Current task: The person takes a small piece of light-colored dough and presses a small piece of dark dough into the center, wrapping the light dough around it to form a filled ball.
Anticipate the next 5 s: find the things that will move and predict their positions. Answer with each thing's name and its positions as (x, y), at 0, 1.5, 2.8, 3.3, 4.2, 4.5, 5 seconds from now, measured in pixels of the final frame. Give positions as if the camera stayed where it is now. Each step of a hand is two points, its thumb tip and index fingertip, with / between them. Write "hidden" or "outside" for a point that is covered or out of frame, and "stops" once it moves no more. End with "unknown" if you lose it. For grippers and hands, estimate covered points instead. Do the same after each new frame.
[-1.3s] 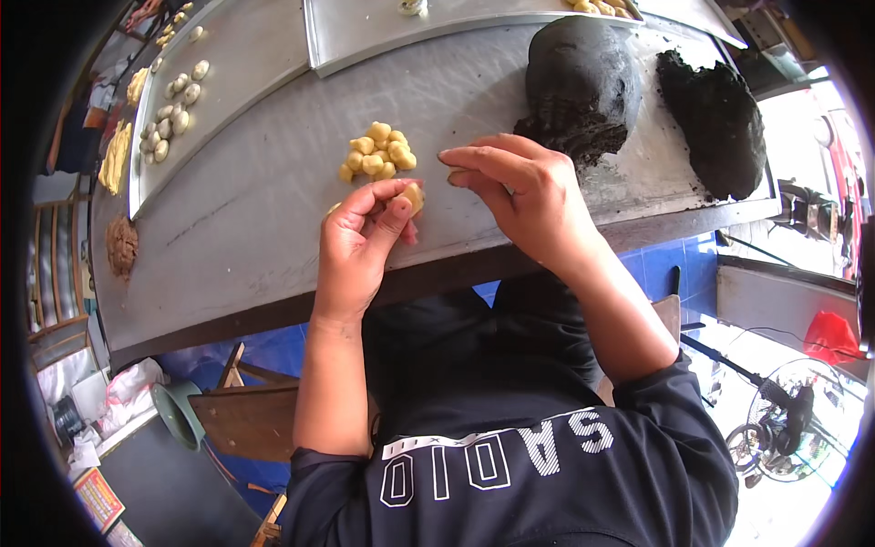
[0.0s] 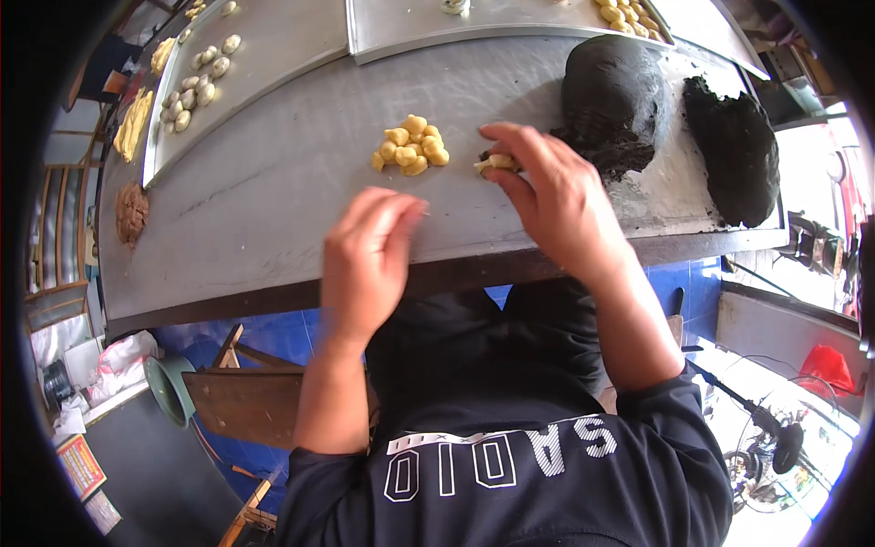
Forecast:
light dough piece: (377, 161) (377, 161) (377, 161) (371, 158) (432, 215) (425, 221) (427, 221)
light dough piece: (492, 164) hidden hidden (463, 161) stops
light dough piece: hidden (412, 205) (408, 184) (429, 156) (460, 116) stops
small dark dough piece: hidden hidden hidden hidden (583, 183) (579, 201) (591, 197)
left hand: (413, 205)/(413, 203) (404, 209)/(409, 200) (384, 179)/(410, 191) (382, 159)/(373, 147) (425, 220)/(423, 209) (418, 235)/(426, 201) (498, 130)/(474, 139)
right hand: (490, 173)/(490, 148) (476, 216)/(459, 184) (414, 200)/(404, 160) (466, 124)/(466, 101) (584, 196)/(587, 179) (565, 207)/(576, 188) (584, 205)/(595, 190)

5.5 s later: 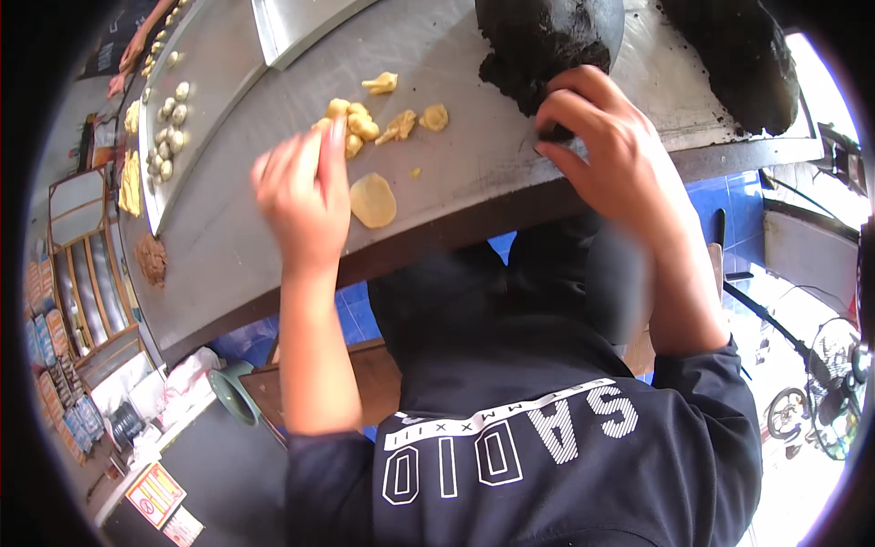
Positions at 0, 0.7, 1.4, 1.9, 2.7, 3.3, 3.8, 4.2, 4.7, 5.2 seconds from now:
light dough piece: (372, 201) (393, 171) (412, 220) (400, 201) (442, 229) (355, 201) (386, 199) (408, 198) (404, 203) (399, 207)
small dark dough piece: (554, 133) (419, 181) (415, 220) (397, 202) hidden hidden hidden hidden hidden hidden
small dark dough piece: hidden hidden hidden hidden hidden hidden hidden (516, 127) (533, 106) (508, 126)
left hand: (339, 127)/(338, 131) (362, 180)/(352, 151) (476, 250)/(433, 205) (378, 179)/(416, 191) (492, 258)/(446, 222) (387, 174)/(395, 203) (395, 196)/(409, 164) (406, 198)/(400, 140) (412, 203)/(395, 153) (403, 198)/(386, 186)
right hand: (548, 141)/(554, 128) (448, 206)/(424, 172) (447, 220)/(423, 176) (545, 118)/(534, 109) (447, 217)/(447, 160) (529, 145)/(521, 133) (541, 130)/(536, 124) (523, 147)/(523, 121) (548, 139)/(538, 126) (537, 153)/(522, 137)

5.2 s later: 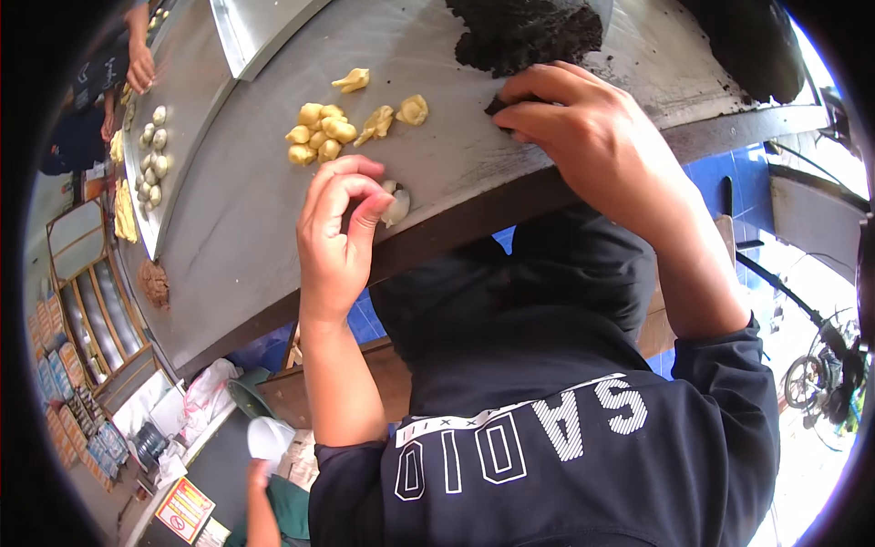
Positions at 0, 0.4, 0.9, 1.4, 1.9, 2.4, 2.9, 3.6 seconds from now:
light dough piece: (394, 205) (337, 193) (421, 199) (419, 220) (356, 208) (385, 188) (392, 203) (359, 203)
small dark dough piece: (502, 109) (510, 86) (517, 95) (523, 103) (529, 112) (512, 109) (505, 112) (508, 98)
left hand: (397, 196)/(377, 184) (299, 191)/(340, 155) (489, 241)/(441, 180) (497, 253)/(456, 204) (420, 240)/(384, 210) (414, 197)/(409, 175) (393, 202)/(384, 147) (334, 191)/(383, 168)
right hand: (536, 136)/(518, 120) (543, 114)/(516, 100) (458, 201)/(414, 163) (455, 226)/(392, 182) (564, 130)/(539, 105) (531, 133)/(522, 125) (525, 136)/(501, 116) (513, 123)/(499, 96)

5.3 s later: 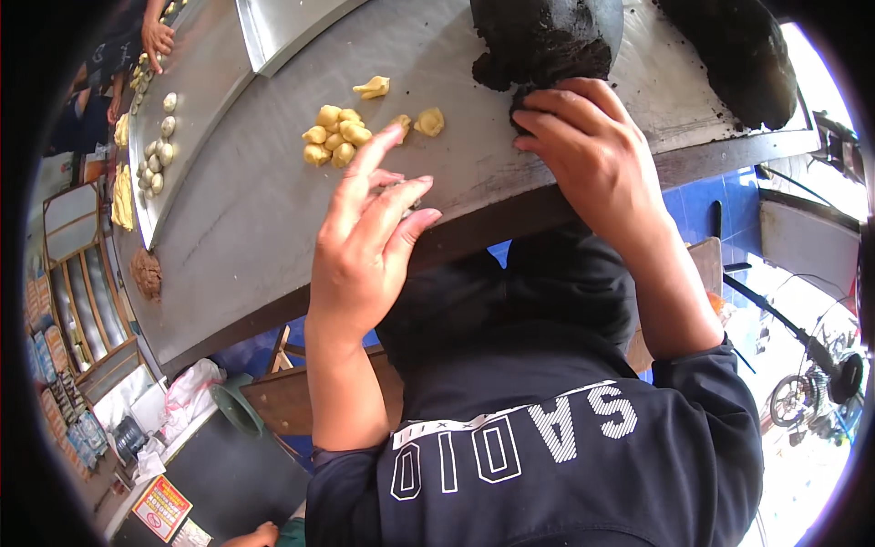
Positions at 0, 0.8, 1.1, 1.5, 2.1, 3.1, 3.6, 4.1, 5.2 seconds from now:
light dough piece: (407, 209) (409, 212) (396, 209) (400, 211) (390, 217) hidden hidden hidden hidden
light dough piece: (399, 126) (399, 126) (399, 126) (399, 126) (399, 126) (397, 195) (394, 197) (390, 200) (396, 187)
small dark dough piece: (524, 112) (499, 98) (516, 115) (522, 129) (532, 132) (533, 120) (534, 113) (539, 137) (406, 202)
left hand: (426, 205)/(420, 178) (406, 213)/(395, 168) (410, 213)/(396, 174) (394, 191)/(377, 190) (387, 199)/(376, 196) (392, 207)/(389, 180) (446, 81)/(420, 102) (345, 103)/(359, 106) (437, 192)/(414, 174)
right hand: (540, 139)/(527, 123) (531, 139)/(506, 113) (536, 148)/(506, 129) (522, 148)/(511, 120) (553, 157)/(533, 138) (526, 143)/(515, 119) (548, 140)/(541, 127) (525, 152)/(534, 131) (446, 232)/(437, 216)

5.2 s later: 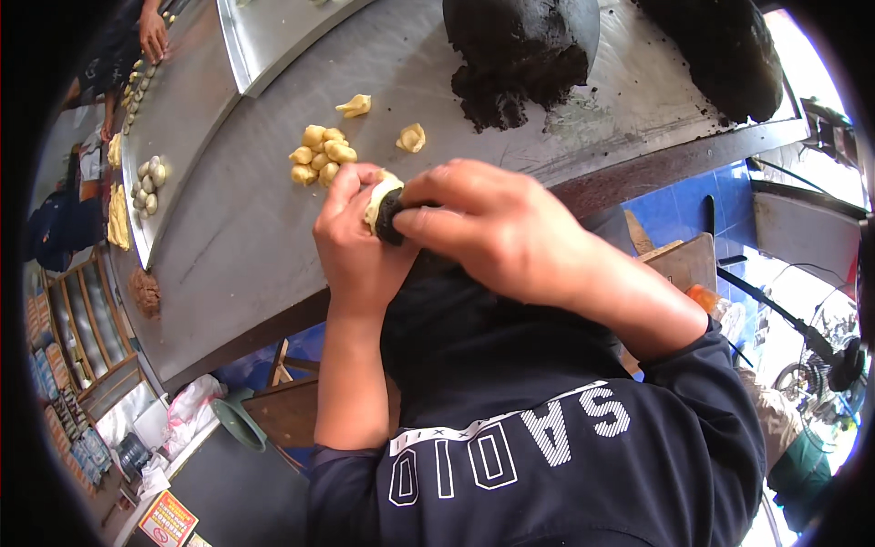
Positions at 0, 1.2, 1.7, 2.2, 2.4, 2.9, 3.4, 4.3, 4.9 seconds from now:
light dough piece: (381, 202) (382, 227) (380, 207) (401, 221) (406, 236) (379, 232) (385, 226) (394, 217) (389, 227)
small dark dough piece: (391, 217) (380, 228) (378, 207) (403, 221) (406, 234) hidden hidden hidden hidden
left hand: (422, 205)/(399, 188) (433, 230)/(412, 208) (365, 182)/(388, 186) (441, 225)/(417, 203) (475, 253)/(424, 214) (445, 241)/(405, 228) (341, 192)/(367, 220) (390, 228)/(379, 162) (395, 215)/(384, 176)
right hand: (430, 246)/(420, 231) (529, 133)/(504, 114) (517, 139)/(488, 118) (468, 199)/(445, 183) (441, 230)/(431, 198) (509, 161)/(485, 130) (572, 97)/(560, 81) (469, 143)/(480, 134) (495, 160)/(482, 129)

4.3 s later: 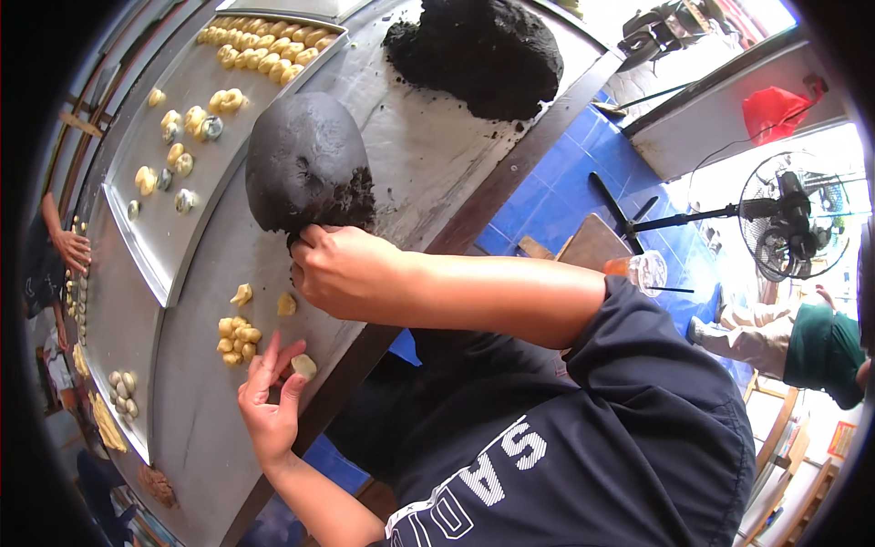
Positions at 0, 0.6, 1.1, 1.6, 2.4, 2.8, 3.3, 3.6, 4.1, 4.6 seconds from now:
light dough piece: (302, 366) (300, 376) (304, 371) (301, 375) (149, 252) hidden hidden hidden hidden hidden
light dough piece: (242, 294) (242, 294) (242, 294) (242, 294) (242, 294) (262, 328) (290, 368) (289, 369) stops
small dark dough piece: hidden (331, 273) (328, 257) (325, 257) (351, 269) (379, 216) (345, 264) (345, 271) (343, 283) (342, 295)
left hand: (307, 374)/(276, 329) (304, 364)/(281, 340) (314, 374)/(299, 373) (303, 372)/(295, 379) (177, 330)/(163, 315) (230, 323)/(225, 314) (301, 380)/(283, 361) (276, 321)/(265, 342) (300, 296)/(293, 301) (273, 377)/(270, 377)
right hand: (327, 286)/(331, 275) (345, 292)/(324, 275) (349, 280)/(330, 276) (352, 267)/(330, 260) (369, 288)/(350, 277) (387, 235)/(373, 216) (361, 275)/(352, 264) (350, 281)/(344, 264) (350, 275)/(338, 261) (360, 302)/(340, 289)

